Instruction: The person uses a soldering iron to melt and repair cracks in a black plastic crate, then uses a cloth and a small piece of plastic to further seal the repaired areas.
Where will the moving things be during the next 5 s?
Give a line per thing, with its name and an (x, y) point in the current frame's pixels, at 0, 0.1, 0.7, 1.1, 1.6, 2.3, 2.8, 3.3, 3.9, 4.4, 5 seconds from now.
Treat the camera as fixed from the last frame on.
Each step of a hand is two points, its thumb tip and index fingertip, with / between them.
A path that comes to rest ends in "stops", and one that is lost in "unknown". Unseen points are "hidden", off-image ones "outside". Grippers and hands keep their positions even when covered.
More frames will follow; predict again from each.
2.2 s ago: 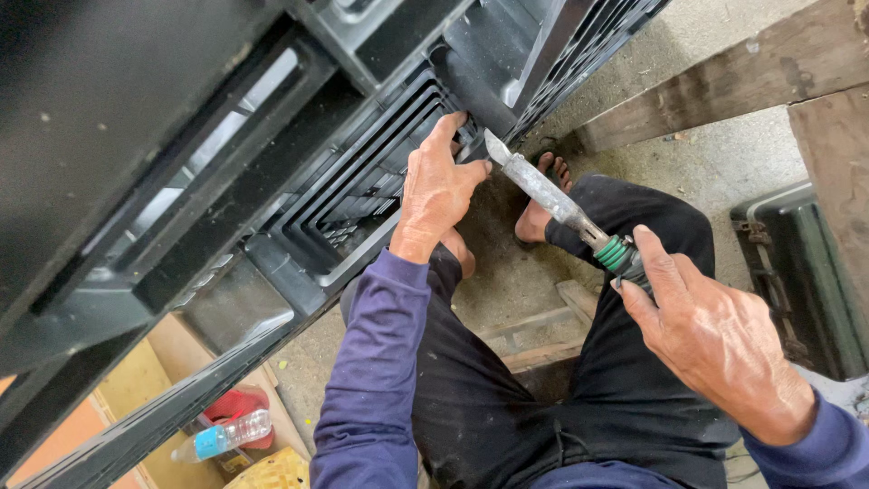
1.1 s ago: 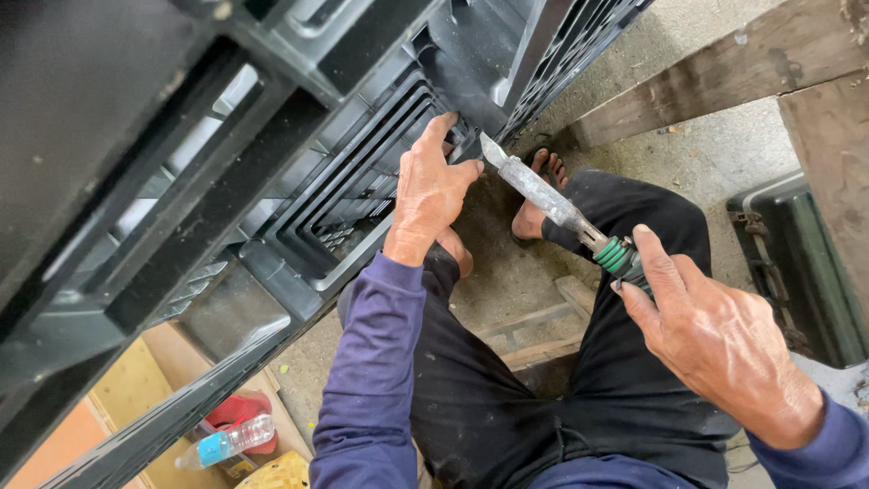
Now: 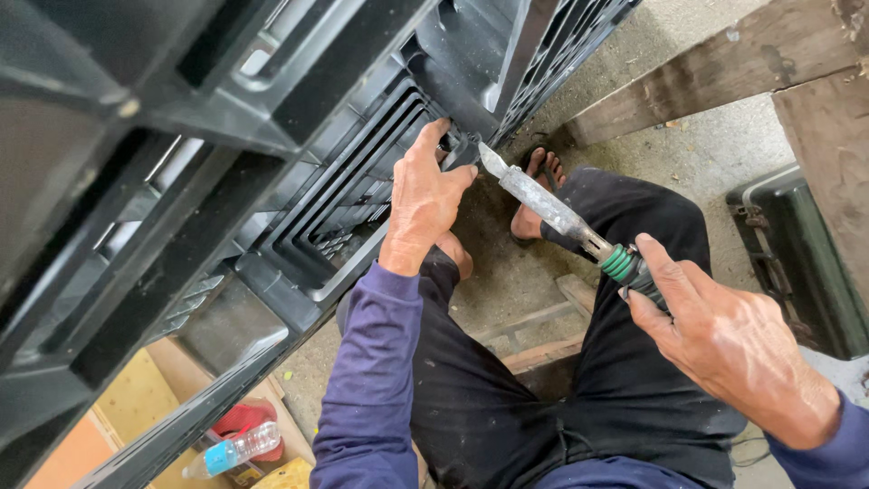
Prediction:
soldering iron with green and black handle: (591, 240) (591, 241) (589, 240) (590, 239) (589, 239) (571, 273) (558, 261) (567, 260) (570, 251) (571, 261) (568, 254)
left hand: (472, 171)/(444, 120) (472, 168)/(445, 118) (472, 171)/(444, 120) (471, 171)/(445, 120) (471, 171)/(445, 122) (455, 192)/(425, 140) (454, 200)/(434, 149) (449, 206)/(430, 153) (451, 202)/(429, 153) (449, 201)/(415, 153) (451, 199)/(415, 156)
right hand: (626, 307)/(644, 235) (627, 308)/(642, 234) (631, 302)/(645, 236) (631, 301)/(643, 234) (627, 299)/(645, 237) (606, 324)/(602, 281) (603, 309)/(591, 264) (610, 313)/(607, 255) (615, 308)/(610, 247) (615, 313)/(606, 264) (606, 308)/(609, 244)

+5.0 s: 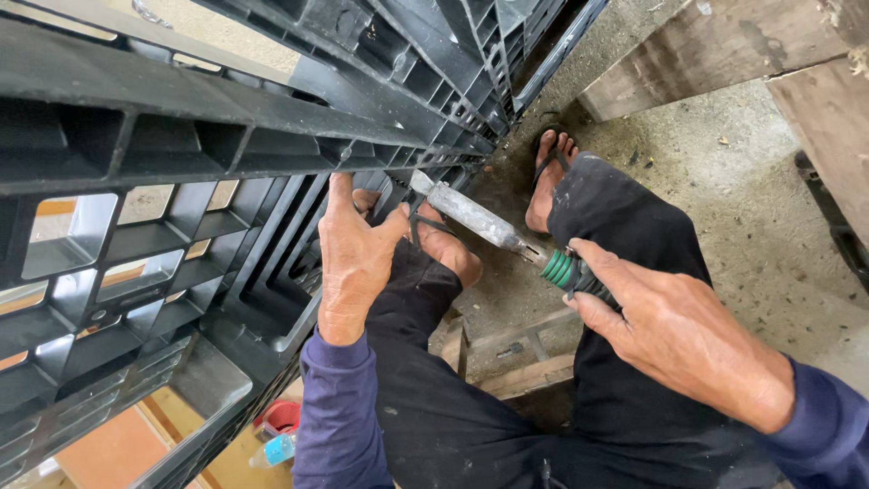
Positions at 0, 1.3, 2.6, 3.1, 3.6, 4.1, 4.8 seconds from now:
soldering iron with green and black handle: (530, 253) (548, 253) (564, 250) (563, 237) (561, 240) (573, 246) (537, 275)
right hand: (572, 309)/(575, 237) (597, 312)/(586, 242) (614, 301)/(601, 225) (620, 289)/(608, 213) (617, 291)/(604, 216) (628, 299)/(615, 228) (575, 332)/(563, 301)

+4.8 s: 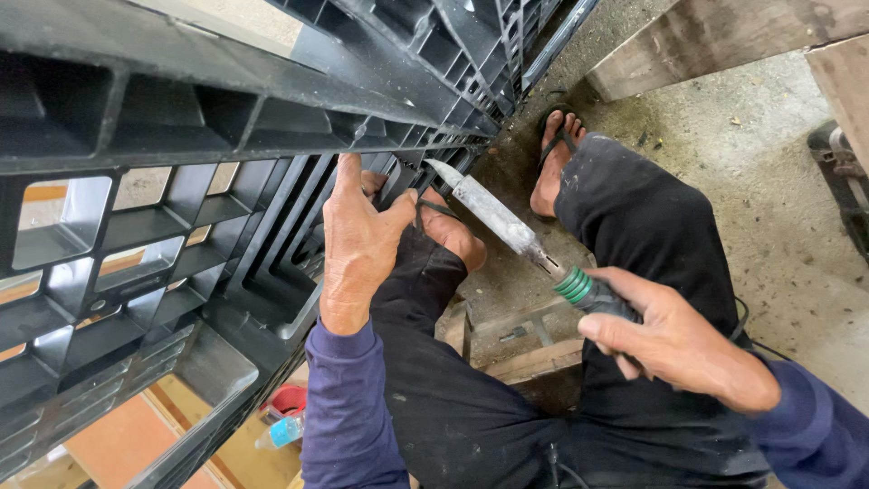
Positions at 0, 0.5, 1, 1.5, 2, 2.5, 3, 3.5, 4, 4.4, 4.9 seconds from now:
soldering iron with green and black handle: (546, 262) (526, 248) (483, 241) (485, 245) (492, 247) (498, 247) (465, 246) (480, 251) (492, 256) (494, 254) (487, 255)
left hand: (410, 194)/(371, 148) (401, 200)/(344, 122) (387, 195)/(336, 113) (381, 195)/(323, 111) (386, 194)/(333, 112) (385, 192)/(355, 160) (379, 194)/(367, 174) (382, 196)/(376, 184) (382, 196)/(373, 179) (382, 194)/(373, 181) (380, 195)/(374, 170)
right hand: (584, 322)/(571, 289) (582, 310)/(573, 264) (524, 315)/(517, 234) (530, 326)/(524, 239) (541, 322)/(529, 254) (546, 330)/(522, 243) (496, 333)/(486, 233) (522, 337)/(507, 240) (531, 343)/(514, 245) (528, 344)/(516, 247) (523, 343)/(514, 245)

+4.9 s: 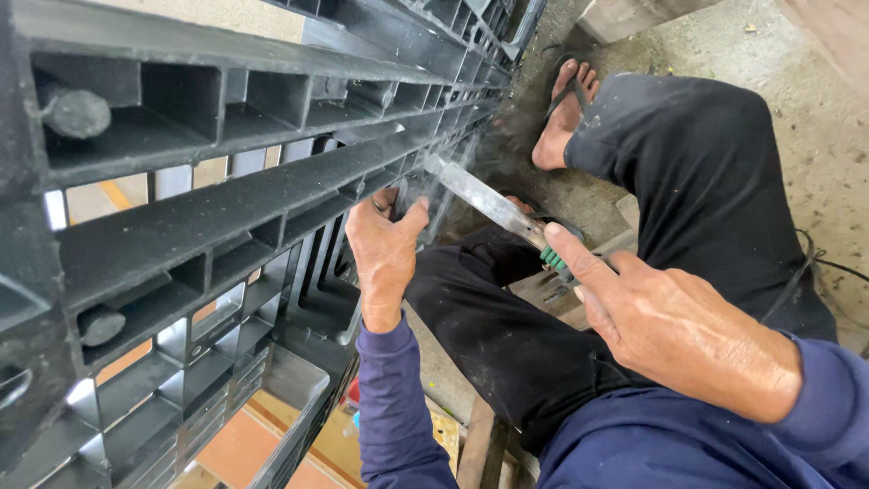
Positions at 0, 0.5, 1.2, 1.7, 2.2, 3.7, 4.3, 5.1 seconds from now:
soldering iron with green and black handle: (531, 234) (527, 230) (567, 255) (543, 239) (537, 228) (539, 227) stops
left hand: (422, 201)/(412, 180) (428, 200)/(406, 183) (441, 203)/(412, 169) (444, 193)/(419, 174) (442, 191)/(418, 174) (438, 196)/(410, 177) stops
right hand: (581, 306)/(555, 219) (585, 305)/(550, 213) (617, 322)/(598, 254) (590, 316)/(562, 244) (587, 308)/(554, 237) (590, 304)/(550, 240) (591, 308)/(550, 236) (588, 292)/(570, 222)

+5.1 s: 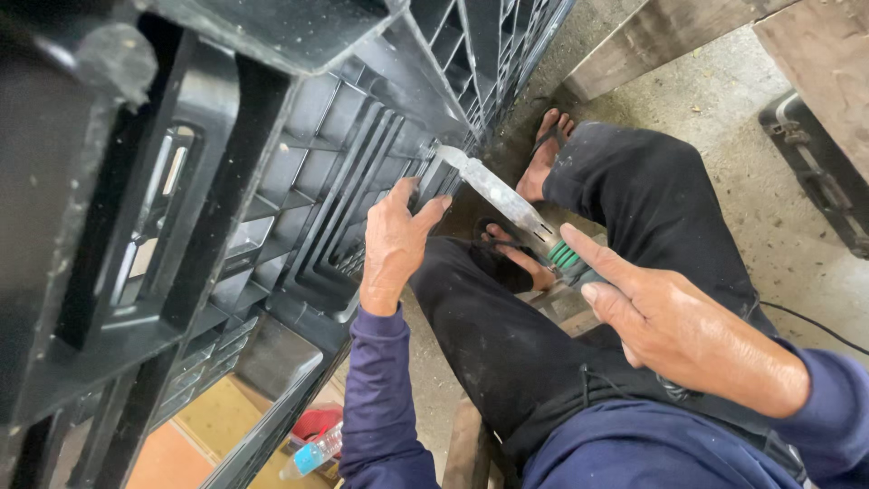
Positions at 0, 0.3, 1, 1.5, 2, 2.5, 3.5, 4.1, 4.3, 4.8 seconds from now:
soldering iron with green and black handle: (543, 234) (544, 239) (582, 249) (553, 243) (521, 232) (561, 256) (554, 231) (549, 218) (549, 215) (540, 205)
left hand: (441, 203)/(419, 187) (446, 198)/(423, 184) (444, 196)/(417, 173) (446, 187)/(413, 183) (427, 194)/(389, 184) (434, 189)/(398, 183) (431, 196)/(400, 186) (429, 196)/(400, 182) (427, 197)/(397, 181) (430, 194)/(395, 176)
right hand: (582, 288)/(566, 227) (586, 309)/(567, 228) (608, 315)/(605, 253) (584, 313)/(561, 247) (570, 310)/(537, 246) (601, 311)/(584, 255) (593, 290)/(574, 227) (595, 274)/(563, 209) (597, 275)/(560, 208) (586, 288)/(557, 198)

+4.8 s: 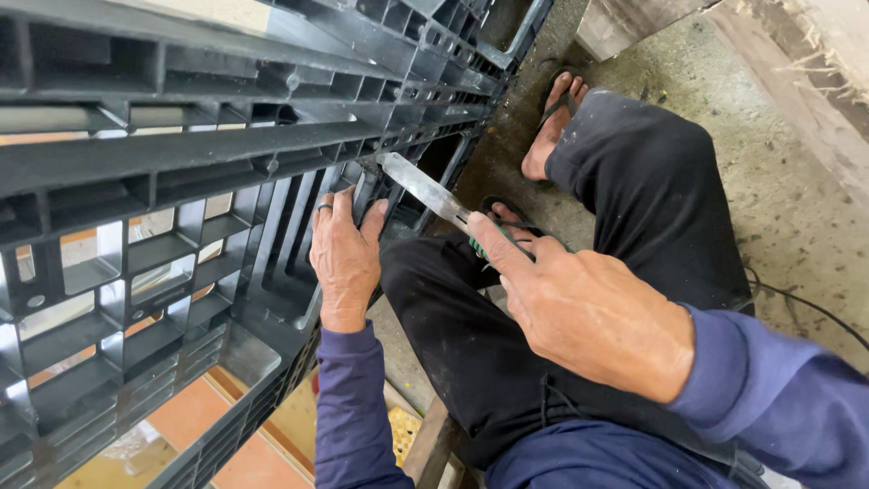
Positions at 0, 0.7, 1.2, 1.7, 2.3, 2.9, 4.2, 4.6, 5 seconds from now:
soldering iron with green and black handle: (463, 219) (455, 223) (456, 221) (460, 222) (466, 243) (489, 252) (508, 223) (496, 219) (470, 221)
right hand: (514, 300)/(480, 210) (493, 289)/(471, 206) (496, 278)/(479, 203) (509, 290)/(482, 208) (508, 296)/(486, 231) (533, 269)/(532, 310) (544, 266)/(528, 214) (530, 263)/(514, 206) (514, 275)/(490, 204)

